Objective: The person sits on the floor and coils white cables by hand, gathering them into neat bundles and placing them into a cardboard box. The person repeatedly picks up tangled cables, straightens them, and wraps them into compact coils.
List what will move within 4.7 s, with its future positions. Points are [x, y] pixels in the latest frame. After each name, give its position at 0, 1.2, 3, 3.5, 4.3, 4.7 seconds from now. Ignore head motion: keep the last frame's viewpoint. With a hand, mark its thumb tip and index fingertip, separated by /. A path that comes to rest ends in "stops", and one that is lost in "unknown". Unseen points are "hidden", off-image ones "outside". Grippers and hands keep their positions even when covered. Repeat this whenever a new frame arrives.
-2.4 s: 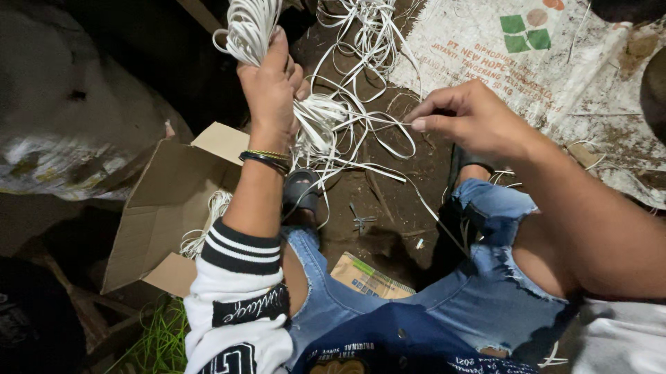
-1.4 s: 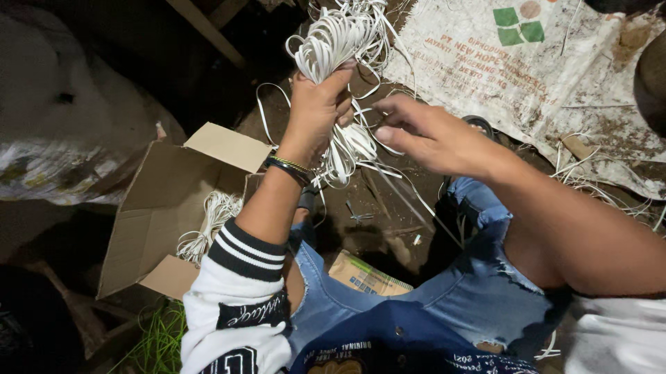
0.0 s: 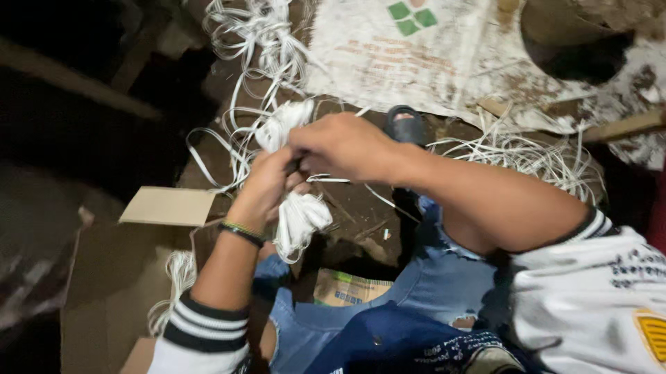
coiled white cable bundle: [291, 177] [254, 144] hidden hidden [312, 173] [296, 200]
left hand: [296, 147]/[307, 153] [267, 154]/[273, 147] unknown
right hand: [306, 168]/[304, 153] [280, 220]/[286, 119] unknown

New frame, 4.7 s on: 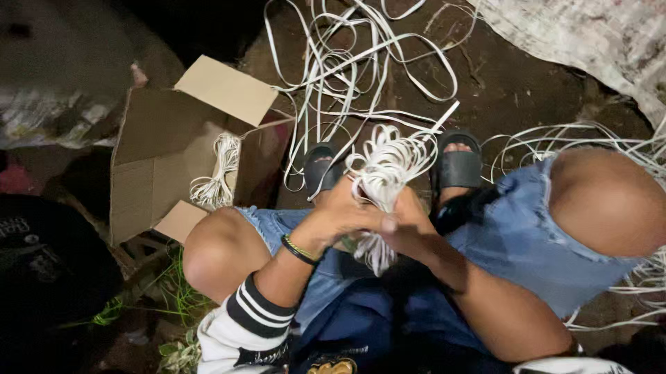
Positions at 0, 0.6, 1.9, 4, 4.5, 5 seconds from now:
coiled white cable bundle: [383, 192] [377, 186] [380, 157] hidden hidden hidden
short white cable strand: hidden hidden hidden [560, 210] [539, 193] [550, 204]
left hand: [396, 222]/[399, 170] [388, 206]/[397, 199] [391, 158]/[391, 152] unknown
right hand: [367, 212]/[370, 195] [386, 218]/[380, 183] [369, 196]/[366, 169] [611, 246]/[609, 239] [549, 218]/[549, 217] [587, 200]/[588, 199]

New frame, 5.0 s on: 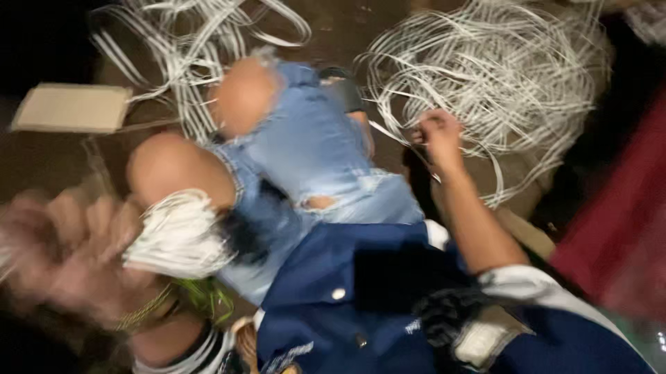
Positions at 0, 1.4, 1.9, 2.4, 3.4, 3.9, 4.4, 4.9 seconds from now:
coiled white cable bundle: hidden hidden [121, 242] [48, 316] [50, 313] [26, 338] [48, 308] [43, 315]
short white cable strand: [395, 135] hidden [152, 207] [127, 275] [122, 138] [108, 114] [114, 113] [139, 82]

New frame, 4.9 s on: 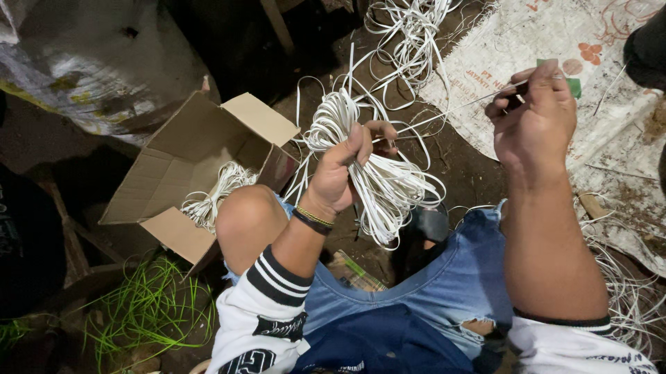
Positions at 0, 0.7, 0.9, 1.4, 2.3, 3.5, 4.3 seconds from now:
coiled white cable bundle: [364, 163] [362, 161] [366, 165] [367, 167] [350, 173] [354, 174] [333, 150]
short white cable strand: [447, 112] [400, 134] [405, 144] [418, 170] [402, 174] [446, 111] [430, 109]
left hand: [352, 125]/[358, 162] [351, 124]/[362, 160] [359, 128]/[377, 161] [360, 134]/[388, 157] [337, 145]/[355, 179] [360, 144]/[372, 165] [336, 116]/[340, 128]
right hand: [555, 64]/[534, 80] [461, 116]/[484, 89] [402, 159]/[389, 137] [435, 159]/[428, 152] [422, 175]/[416, 183] [551, 85]/[541, 96] [506, 105]/[503, 115]

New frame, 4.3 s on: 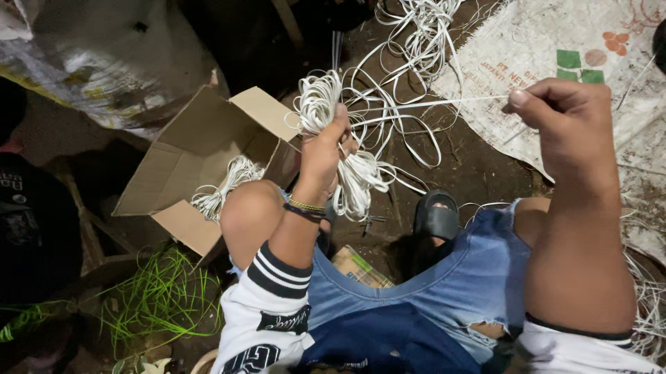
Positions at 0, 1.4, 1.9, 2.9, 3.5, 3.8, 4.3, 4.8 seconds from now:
coiled white cable bundle: [338, 145] [358, 145] [365, 154] [370, 155] stops
short white cable strand: [437, 103] [356, 139] [413, 114] [393, 134] [382, 144] [380, 147] [378, 152] [377, 153]
left hand: [341, 111]/[345, 123] [335, 108]/[353, 130] [357, 121]/[383, 129] [361, 119]/[391, 134] [363, 120]/[386, 135] [365, 119]/[389, 133] [370, 119]/[396, 134] [371, 125]/[395, 139]
right hand: [516, 98]/[513, 107] [392, 148]/[387, 134] [460, 76]/[499, 54] [412, 125]/[405, 112] [392, 150]/[392, 127] [388, 154]/[388, 131] [397, 163]/[392, 139] [394, 161]/[392, 144]

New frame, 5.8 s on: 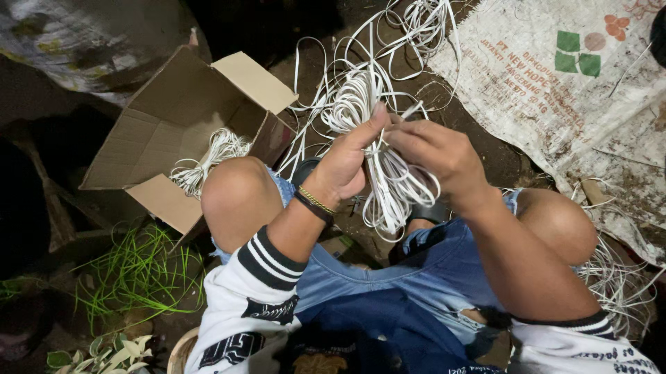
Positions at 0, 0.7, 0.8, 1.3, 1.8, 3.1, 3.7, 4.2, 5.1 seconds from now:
coiled white cable bundle: [377, 145] [364, 130] [358, 118] [312, 98] [335, 97] [332, 109] [335, 104] [344, 108] [382, 139]
short white cable strand: [381, 142] [375, 151] [372, 156] [353, 193] [351, 199] [324, 191] [318, 193] [326, 188] [369, 215]
left hand: [375, 109]/[399, 125] [374, 107]/[387, 110] [362, 101]/[374, 94] [292, 71]/[309, 78] [332, 80]/[340, 94] [320, 75]/[330, 94] [291, 69]/[326, 88] [316, 77]/[345, 100] [380, 116]/[397, 134]
right hand: [395, 159]/[390, 135] [377, 156]/[374, 139] [383, 159]/[380, 145] [400, 253]/[399, 246] [344, 168]/[343, 168] [323, 277]/[325, 279] [331, 288]/[333, 286] [348, 223]/[351, 189] [399, 155]/[402, 119]

